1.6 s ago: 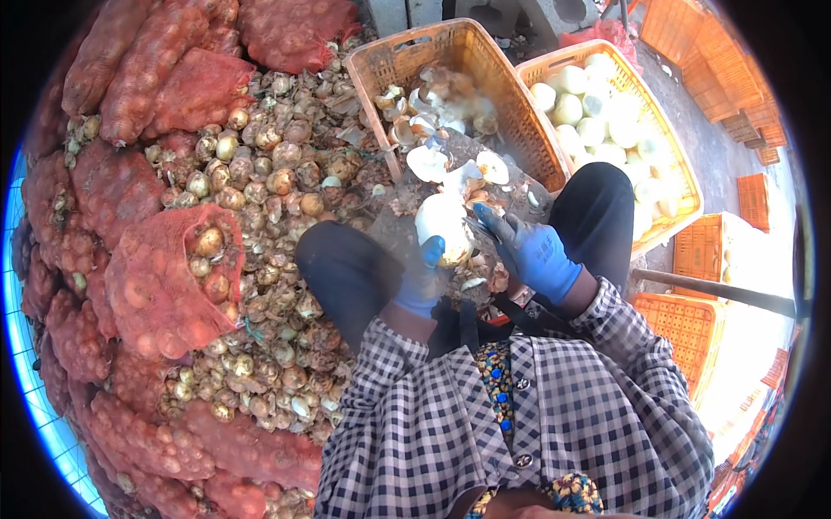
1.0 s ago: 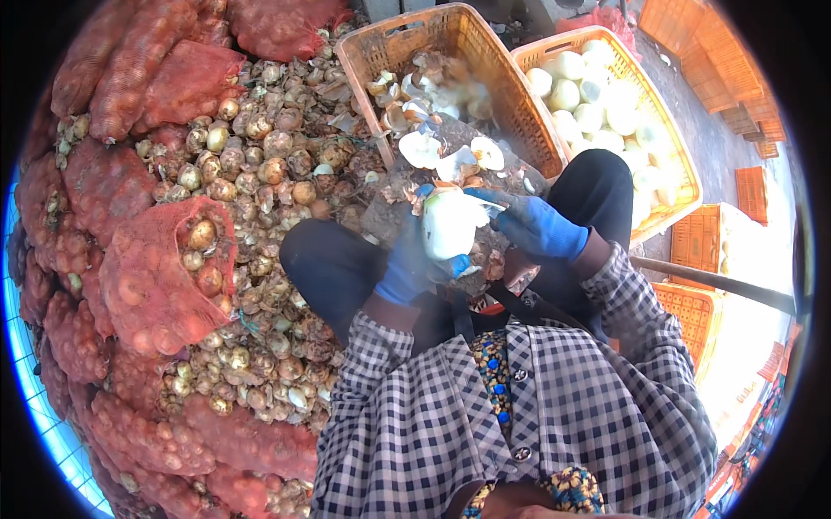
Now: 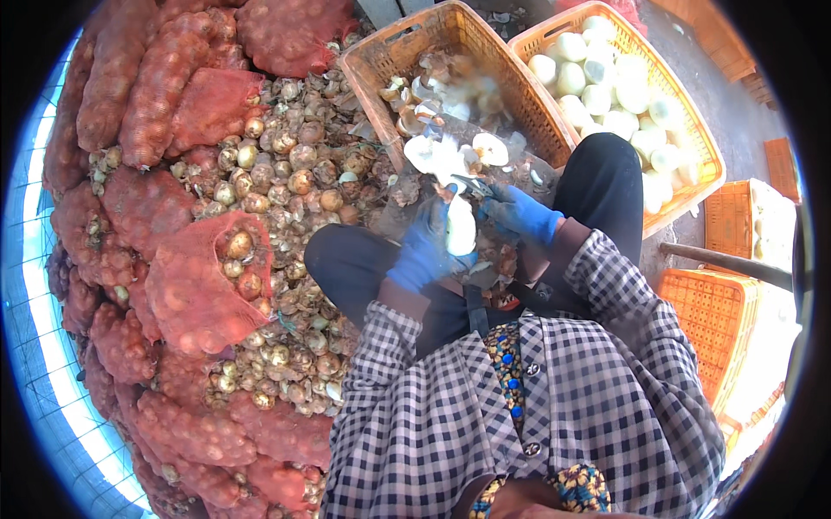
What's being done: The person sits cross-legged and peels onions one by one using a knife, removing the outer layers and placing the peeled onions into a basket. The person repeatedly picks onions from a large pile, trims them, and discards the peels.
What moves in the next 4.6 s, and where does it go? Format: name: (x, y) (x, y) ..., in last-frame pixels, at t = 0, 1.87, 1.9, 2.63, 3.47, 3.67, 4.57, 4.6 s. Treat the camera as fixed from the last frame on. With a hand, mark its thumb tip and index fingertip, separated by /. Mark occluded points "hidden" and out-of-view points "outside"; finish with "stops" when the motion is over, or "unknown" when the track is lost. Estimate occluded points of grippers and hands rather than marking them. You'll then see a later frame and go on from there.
small knife: (475, 186) (437, 205) (439, 206) (451, 182) (400, 200) (431, 152) (424, 242) (424, 239)
onion: (457, 226) (414, 223) (416, 226) (403, 220) (409, 261) (381, 225) (541, 68) (541, 68)
left hand: (476, 251)/(441, 189) (434, 228)/(408, 218) (435, 229)/(409, 218) (384, 237)/(393, 192) (424, 274)/(376, 218) (363, 233)/(365, 201) (312, 277)/(297, 263) (304, 291)/(291, 278)
right hand: (480, 209)/(469, 202) (452, 224)/(432, 206) (451, 224)/(430, 205) (441, 166)/(435, 179) (416, 215)/(412, 209) (420, 177)/(419, 176) (431, 251)/(409, 225) (437, 259)/(409, 232)

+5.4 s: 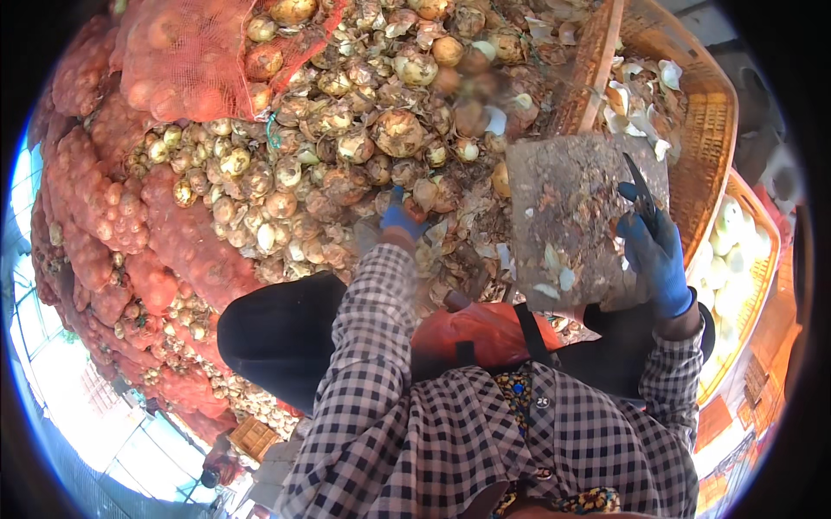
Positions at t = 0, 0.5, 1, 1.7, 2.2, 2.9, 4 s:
small knife: (641, 192) (602, 199) (600, 208) (575, 216) (609, 198) (599, 224) (611, 267)
large onion: (428, 197) (444, 185) (562, 182) (552, 175) (584, 182) (568, 201) (630, 219)
left hand: (399, 192)/(417, 192) (415, 176)/(452, 158) (579, 186)/(560, 138) (563, 164)/(550, 139) (610, 189)/(578, 146) (572, 204)/(564, 154) (626, 74)/(615, 70)
right hand: (634, 219)/(626, 191) (588, 205)/(569, 192) (584, 223)/(586, 200) (568, 237)/(571, 225) (597, 214)/(598, 218) (596, 227)/(585, 213) (650, 240)/(626, 195)

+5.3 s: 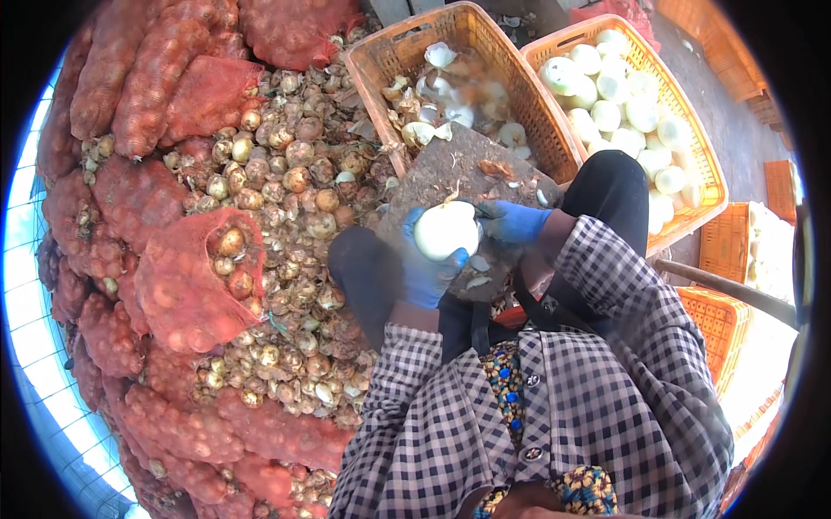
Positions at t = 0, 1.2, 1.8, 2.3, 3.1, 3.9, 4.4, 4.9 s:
small knife: (478, 211) hidden (480, 104) (499, 173) (456, 173) (471, 238) (459, 218) (446, 199)
large onion: (445, 231) (653, 63) hidden hidden hidden hidden hidden hidden
onion: hidden hidden hidden hidden (411, 206) (432, 228) (436, 227) (433, 219)
left hand: (470, 250)/(423, 211) (632, 61)/(593, 40) (390, 256)/(384, 254) (409, 246)/(410, 249) (378, 208)/(395, 183) (430, 227)/(408, 210) (443, 218)/(412, 208) (449, 242)/(422, 202)
right hand: (477, 248)/(462, 220) (421, 213)/(418, 174) (488, 131)/(484, 115) (506, 200)/(498, 188) (456, 196)/(445, 191) (474, 244)/(465, 227) (461, 239)/(451, 215) (463, 225)/(465, 241)

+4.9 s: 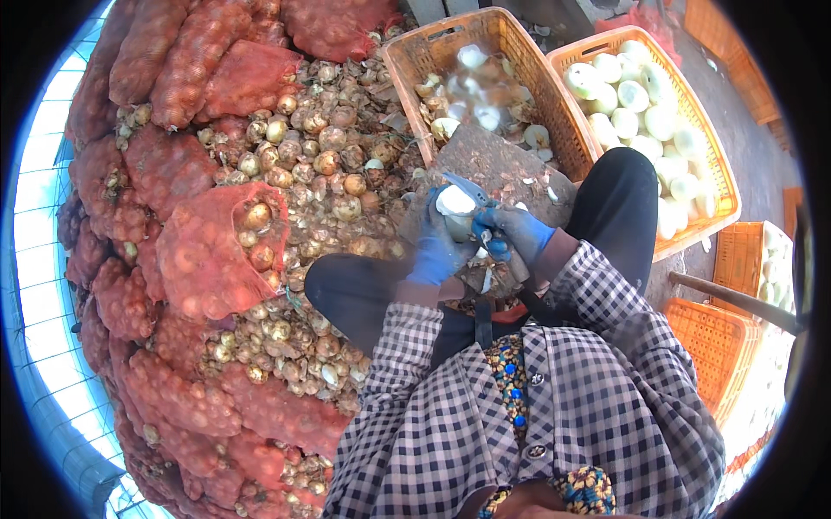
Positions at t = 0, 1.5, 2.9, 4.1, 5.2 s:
small knife: (467, 189) (475, 211) (481, 179) (502, 198) (514, 221)
onion: (454, 211) (458, 224) (446, 209) (491, 252) (476, 227)
left hand: (468, 236)/(445, 194) (462, 238)/(436, 206) (450, 221)/(434, 186) (498, 280)/(497, 224) (490, 248)/(469, 200)
right hand: (482, 215)/(482, 231) (478, 239)/(469, 226) (493, 207)/(470, 182) (515, 241)/(504, 229) (525, 235)/(522, 231)

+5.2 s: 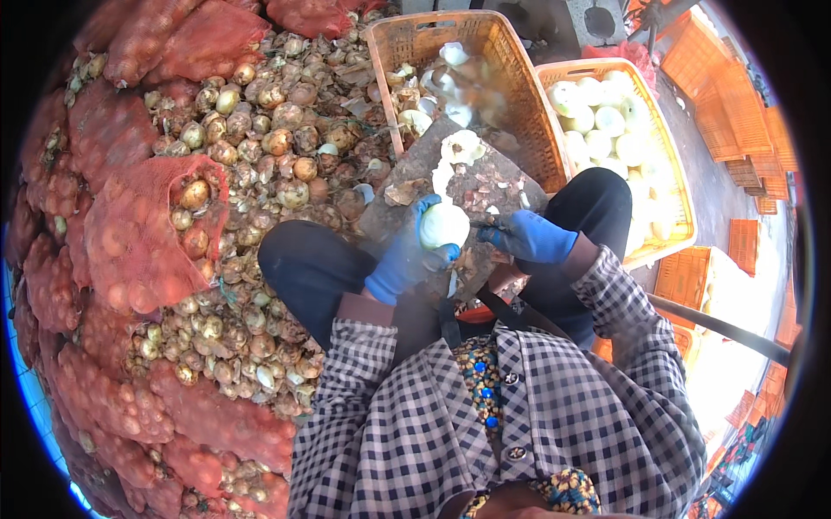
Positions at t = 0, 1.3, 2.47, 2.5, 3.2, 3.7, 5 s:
small knife: (483, 224) (495, 170) (501, 126) (511, 119) (524, 155) (452, 219) (480, 167)
onion: (444, 227) (464, 125) hidden hidden hidden hidden hidden
onion: hidden hidden hidden hidden hidden (395, 213) (418, 204)
left hand: (459, 250)/(437, 197) (452, 119)/(423, 95) (316, 197)/(320, 196) (326, 199)/(328, 199) (410, 228)/(391, 221) (415, 235)/(374, 186) (442, 212)/(399, 180)
right hand: (494, 240)/(489, 235) (501, 174)/(478, 182) (491, 157)/(488, 153) (508, 127)/(505, 124) (527, 181)/(518, 173) (455, 244)/(447, 211) (479, 181)/(486, 150)

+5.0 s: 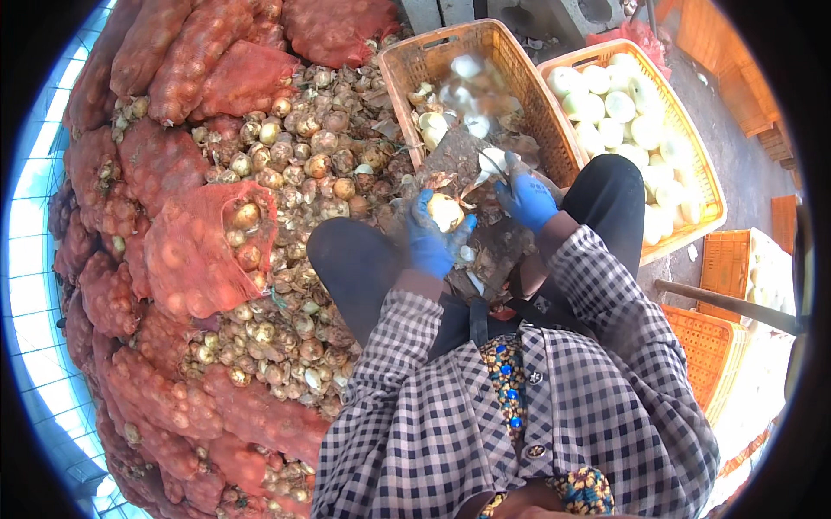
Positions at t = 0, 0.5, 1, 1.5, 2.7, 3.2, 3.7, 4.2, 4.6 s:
small knife: (499, 173) (472, 227) (475, 193) (524, 163) (482, 201) (491, 181) (493, 217) (486, 212) (487, 205)
onion: (443, 213) (442, 225) (448, 216) (439, 199) (439, 205) (459, 217) (452, 210) (446, 204) (445, 194)
left hand: (466, 218)/(423, 192) (465, 229)/(422, 208) (448, 225)/(430, 200) (444, 204)/(431, 176) (434, 200)/(436, 190) (474, 223)/(459, 198) (459, 219)/(436, 196) (443, 212)/(424, 189) (424, 194)/(418, 175)
right hand: (499, 186)/(503, 156) (471, 251)/(464, 223) (481, 216)/(479, 225) (518, 170)/(526, 164) (499, 218)/(479, 198) (502, 209)/(495, 194) (500, 237)/(489, 219) (484, 227)/(477, 225) (488, 218)/(475, 225)

